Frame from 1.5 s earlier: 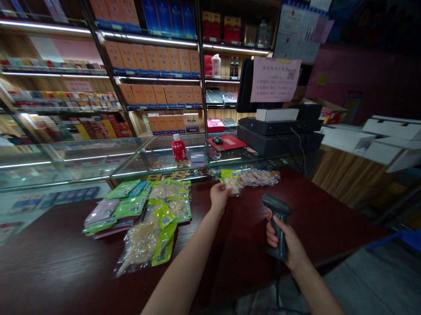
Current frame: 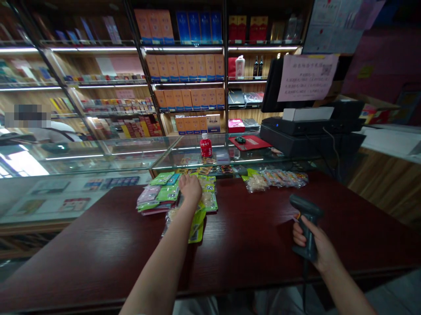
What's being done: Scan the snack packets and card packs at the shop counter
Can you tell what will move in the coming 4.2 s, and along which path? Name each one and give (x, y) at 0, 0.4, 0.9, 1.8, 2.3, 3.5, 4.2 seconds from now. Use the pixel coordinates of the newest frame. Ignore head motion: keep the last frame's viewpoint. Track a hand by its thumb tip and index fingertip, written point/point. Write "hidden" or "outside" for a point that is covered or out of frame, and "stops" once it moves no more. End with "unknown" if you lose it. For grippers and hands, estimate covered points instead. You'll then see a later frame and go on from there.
dark gray barcode scanner: (307, 223) (306, 224) (307, 223) (307, 221) (293, 219) (310, 220) (311, 219)
clear snack packet with green top: (190, 181) (190, 181) (188, 180) (256, 184) (255, 183) (255, 180) (259, 174)
left hand: (198, 182)/(196, 180) (201, 185)/(196, 185) (196, 188)/(189, 178) (261, 194)/(254, 188) (258, 195)/(253, 189) (253, 186)/(247, 187) (263, 176)/(260, 176)
right hand: (299, 217)/(295, 218) (298, 217)/(295, 218) (299, 217)/(296, 217) (303, 215)/(297, 214) (282, 217)/(284, 218) (304, 212)/(299, 214) (306, 212)/(299, 213)

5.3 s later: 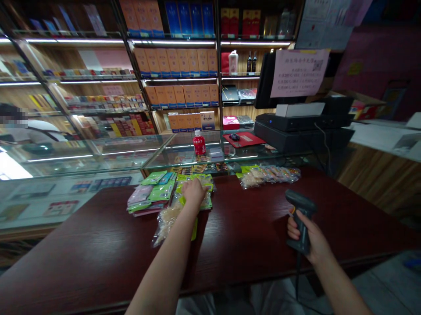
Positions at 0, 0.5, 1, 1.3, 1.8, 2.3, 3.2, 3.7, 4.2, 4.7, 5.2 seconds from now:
dark gray barcode scanner: (301, 218) (301, 218) (302, 217) (301, 218) (301, 217) (282, 217) (293, 216) (301, 217) stops
clear snack packet with green top: (201, 182) (201, 182) (200, 177) (215, 169) (243, 180) (244, 183) (243, 180) (233, 179) (234, 178) (234, 179) (239, 179)
left hand: (207, 187)/(198, 185) (203, 184)/(202, 184) (205, 186)/(194, 177) (215, 181)/(208, 175) (245, 193)/(239, 186) (246, 195)/(239, 188) (245, 192)/(237, 188) (230, 184)/(226, 187) (234, 185)/(230, 186) (229, 187)/(234, 189) (239, 189)/(237, 183)
right hand: (295, 211)/(291, 212) (294, 211)/(291, 212) (295, 210)/(291, 211) (295, 211)/(291, 211) (295, 212)/(291, 211) (273, 217)/(271, 210) (283, 211)/(282, 213) (299, 209)/(294, 212) (297, 210)/(292, 212) (296, 211)/(291, 211) (294, 211)/(289, 212)

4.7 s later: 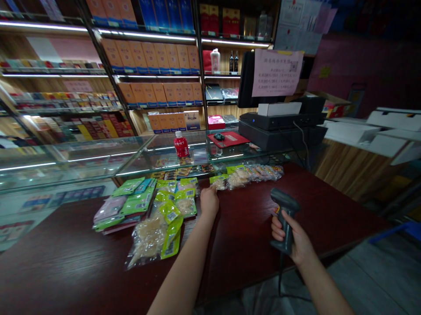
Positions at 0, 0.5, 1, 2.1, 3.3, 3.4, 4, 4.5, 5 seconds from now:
dark gray barcode scanner: (285, 217) (285, 218) (285, 219) (285, 219) (273, 223) (273, 223) (284, 219) (291, 216) (291, 215)
clear snack packet with green top: (187, 187) (187, 187) (187, 185) (164, 162) (232, 187) (233, 186) (231, 186) (232, 186) (245, 195)
left hand: (215, 191)/(220, 192) (225, 193)/(223, 186) (193, 190)/(185, 182) (174, 167)/(165, 168) (236, 200)/(230, 192) (236, 200)/(230, 192) (236, 199)/(229, 193) (236, 195)/(227, 193) (249, 204)/(237, 198)
right hand: (281, 212)/(276, 212) (279, 212)/(275, 213) (279, 213)/(275, 214) (279, 213)/(276, 214) (263, 224)/(264, 222) (262, 224)/(264, 223) (275, 214)/(273, 214) (288, 209)/(283, 211) (287, 209)/(282, 211)

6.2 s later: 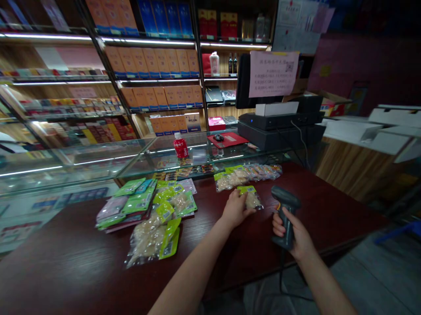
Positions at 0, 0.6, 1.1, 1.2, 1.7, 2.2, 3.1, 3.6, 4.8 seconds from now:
dark gray barcode scanner: (285, 214) (286, 216) (286, 216) (286, 217) (285, 216) (284, 216) (262, 219) (282, 213) (291, 212)
clear snack packet with green top: (182, 202) (182, 202) (179, 199) (180, 198) (188, 189) (219, 185) (223, 187) (222, 187) (248, 193)
left hand: (255, 212)/(248, 193) (189, 200)/(179, 191) (187, 201)/(172, 195) (187, 202)/(175, 198) (188, 203)/(181, 193) (226, 196)/(221, 193) (226, 200)/(226, 196) (226, 199)/(223, 197) (260, 194)/(253, 195)
right hand: (281, 208)/(277, 209) (281, 211)/(279, 213) (281, 212)/(280, 214) (281, 211)/(279, 213) (281, 211)/(279, 213) (278, 210)/(275, 210) (251, 220)/(253, 219) (276, 206)/(274, 208) (287, 205)/(285, 208)

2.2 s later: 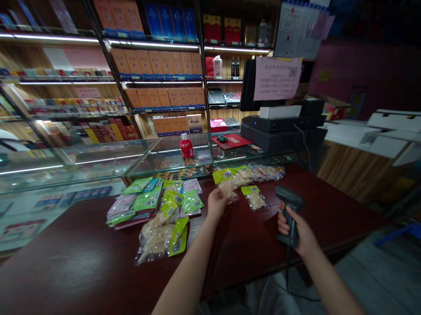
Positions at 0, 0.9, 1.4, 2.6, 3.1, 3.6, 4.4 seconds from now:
dark gray barcode scanner: (290, 214) (271, 216) (289, 210) (298, 211) (298, 209) (297, 212) (298, 214)
clear snack packet with green top: (226, 184) (229, 186) (228, 186) (253, 192) (253, 193) stops
left hand: (233, 195)/(228, 192) (233, 199)/(232, 195) (232, 198)/(229, 196) (266, 194)/(259, 194) (268, 210)/(269, 197) (258, 205)/(259, 196) (175, 198)/(174, 195)
right hand: (285, 207)/(282, 209) (260, 216)/(262, 216) (284, 204)/(281, 206) (294, 203)/(291, 207) (294, 204)/(291, 206) (293, 206)/(291, 208) (293, 211)/(290, 210)

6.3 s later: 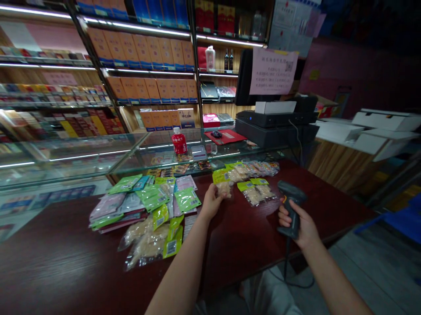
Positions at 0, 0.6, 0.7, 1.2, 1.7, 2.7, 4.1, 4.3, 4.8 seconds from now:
dark gray barcode scanner: (291, 207) (271, 218) (272, 217) (291, 208) (294, 208) (295, 207) (299, 215) (299, 215) (297, 211)
clear snack packet with green top: (223, 184) (223, 184) (223, 184) (223, 184) (233, 186) (255, 187) (254, 193) stops
clear snack packet with green top: (143, 227) (143, 227) (143, 227) (143, 227) (143, 227) (143, 227) (150, 239) (151, 233) (199, 196)
left hand: (226, 194)/(222, 189) (226, 196)/(224, 189) (227, 196)/(224, 190) (228, 197)/(224, 190) (240, 194)/(236, 191) (261, 203)/(261, 188) (156, 230)/(159, 232) (145, 221)/(152, 217) (190, 184)/(192, 192)
right hand: (287, 203)/(285, 205) (262, 217)/(262, 218) (264, 218)/(264, 218) (287, 203)/(284, 205) (290, 203)/(287, 203) (292, 203)/(289, 204) (294, 212)/(292, 208) stops

